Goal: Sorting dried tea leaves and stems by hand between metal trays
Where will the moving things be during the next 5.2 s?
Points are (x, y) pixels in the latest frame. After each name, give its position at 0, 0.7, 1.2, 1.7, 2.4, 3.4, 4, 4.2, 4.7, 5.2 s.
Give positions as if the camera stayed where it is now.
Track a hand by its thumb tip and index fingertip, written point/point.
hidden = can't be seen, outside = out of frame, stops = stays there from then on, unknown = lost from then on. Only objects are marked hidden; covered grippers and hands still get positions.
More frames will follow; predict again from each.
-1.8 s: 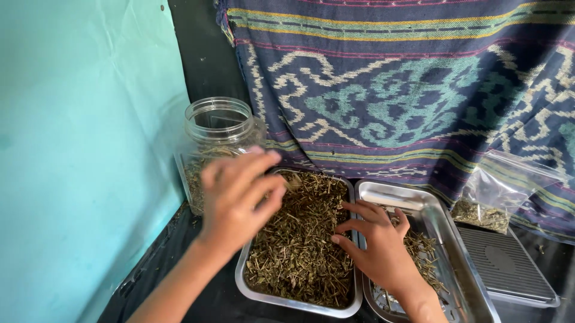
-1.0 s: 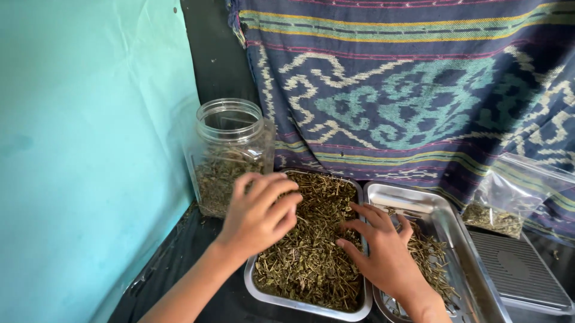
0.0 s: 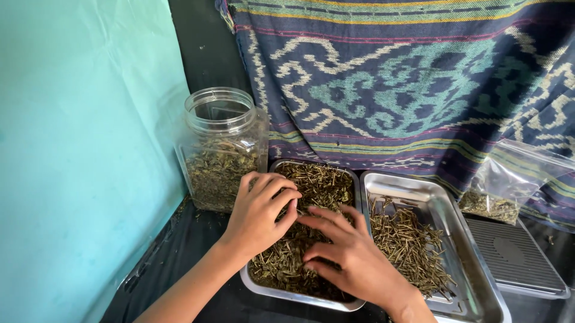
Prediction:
small dried tea sprig: hidden (326, 223) (305, 194) (326, 223) (291, 187) hidden hidden hidden hidden hidden
left hand: (296, 200)/(298, 196) (324, 240)/(321, 221) (302, 200)/(301, 193) (326, 229)/(321, 224) (292, 182)/(288, 179) (298, 206)/(305, 202) (292, 201)/(295, 201) (287, 196)/(290, 197) (288, 198)/(291, 199) (320, 242)/(322, 226)
right hand: (306, 265)/(308, 263) (330, 226)/(328, 219) (330, 226)/(327, 220) (332, 224)/(328, 223) (340, 214)/(332, 209) (316, 273)/(313, 267) (293, 278)/(293, 271) (283, 279)/(281, 275) (278, 277)/(280, 271) (320, 237)/(320, 237)

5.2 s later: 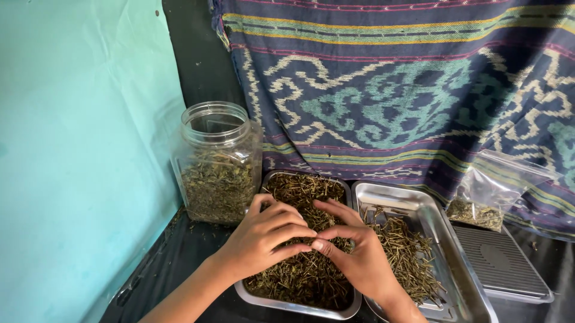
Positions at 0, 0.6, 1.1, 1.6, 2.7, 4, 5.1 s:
small dried tea leaf: (316, 239) (222, 108) hidden hidden hidden hidden hidden
left hand: (312, 249)/(313, 234) (217, 114)/(218, 109) (246, 129)/(244, 133) (305, 269)/(313, 211) (347, 315)/(354, 230) (301, 282)/(315, 208) (295, 218)/(279, 234)
right hand: (312, 244)/(311, 244) (324, 229)/(318, 225) (328, 231)/(320, 225) (320, 264)/(317, 222) (337, 234)/(332, 204) (348, 220)/(349, 197) (334, 240)/(330, 236)

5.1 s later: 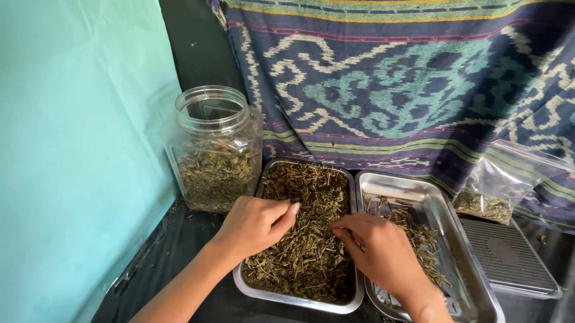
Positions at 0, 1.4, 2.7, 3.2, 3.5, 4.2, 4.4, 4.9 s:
small dried tea leaf: (296, 202) (191, 69) hidden hidden hidden hidden hidden hidden
small dried tea leaf: hidden (319, 258) (320, 227) (214, 94) hidden hidden hidden hidden
left hand: (296, 210)/(279, 226) (185, 69)/(179, 71) (317, 229)/(312, 231) (207, 98)/(209, 100) (214, 138)/(223, 136) (300, 222)/(300, 222) stops
right hand: (336, 232)/(332, 228) (317, 260)/(314, 258) (326, 234)/(314, 227) (335, 225)/(319, 217) (337, 221)/(322, 215) (357, 206)/(341, 203) stops

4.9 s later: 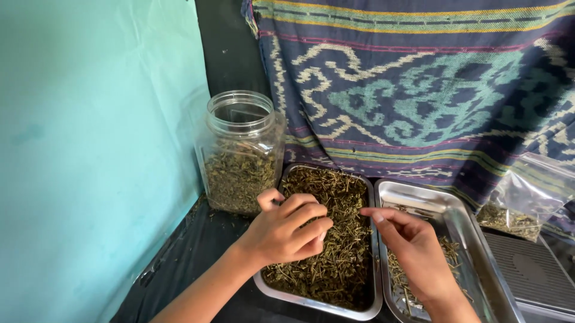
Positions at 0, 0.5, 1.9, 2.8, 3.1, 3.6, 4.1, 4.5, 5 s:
left hand: (322, 226)/(324, 225) (319, 221)/(320, 220) (315, 216)/(315, 216) (325, 229)/(328, 226) (327, 229)/(330, 225) (333, 243)/(340, 233) (335, 234)/(338, 235) (327, 214)/(325, 214) (338, 232)/(340, 222)
right hand: (376, 216)/(361, 212) (366, 218)/(352, 214) (344, 254)/(345, 241) (342, 250)/(343, 248) (334, 263)/(334, 252) (343, 249)/(343, 244) (342, 243)/(339, 235) (333, 278)/(336, 269) (349, 234)/(345, 229)

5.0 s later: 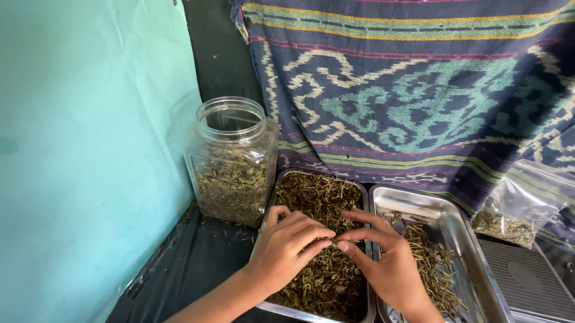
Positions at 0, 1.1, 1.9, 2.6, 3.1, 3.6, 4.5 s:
yellow-green dried tea leaf: (334, 241) (242, 101) hidden hidden hidden hidden hidden
small dried tea leaf: hidden hidden hidden hidden (339, 267) (340, 260) (287, 148)
left hand: (330, 243)/(331, 233) (231, 101)/(236, 99) (317, 229)/(317, 227) (321, 236)/(319, 237) (339, 275)/(340, 259) (334, 263)/(338, 263) (285, 150)/(287, 163)
right hand: (341, 245)/(337, 240) (344, 242)/(341, 238) (347, 248)/(345, 245) (331, 293)/(331, 286) (337, 278)/(328, 266) (341, 265)/(326, 259) (365, 233)/(356, 232)

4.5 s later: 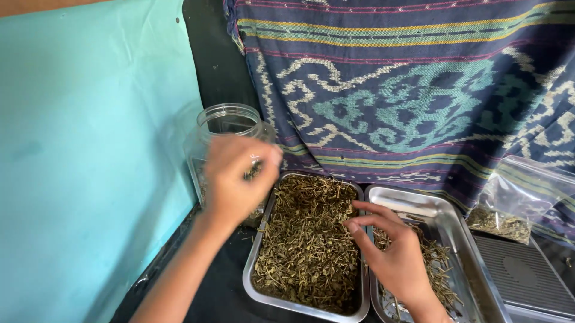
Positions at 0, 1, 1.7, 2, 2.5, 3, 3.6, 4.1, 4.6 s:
olive-green dried tea leaf: hidden hidden hidden (355, 216) (339, 221) (329, 225) (321, 196) (319, 187) (229, 115)
left hand: (275, 150)/(277, 161) (319, 227)/(320, 223) (310, 216)/(308, 220) (311, 220)/(308, 225) (328, 238)/(325, 218) (322, 229)/(322, 224) (320, 202)/(318, 196) (313, 193)/(315, 186) (221, 118)/(223, 106)
right hand: (353, 227)/(346, 226) (363, 231)/(361, 225) (358, 216)/(352, 208) (363, 219)/(352, 215) (348, 226)/(345, 220) (338, 231)/(339, 224) (339, 208)/(344, 211) (349, 210)/(353, 212) (346, 213)/(349, 214)

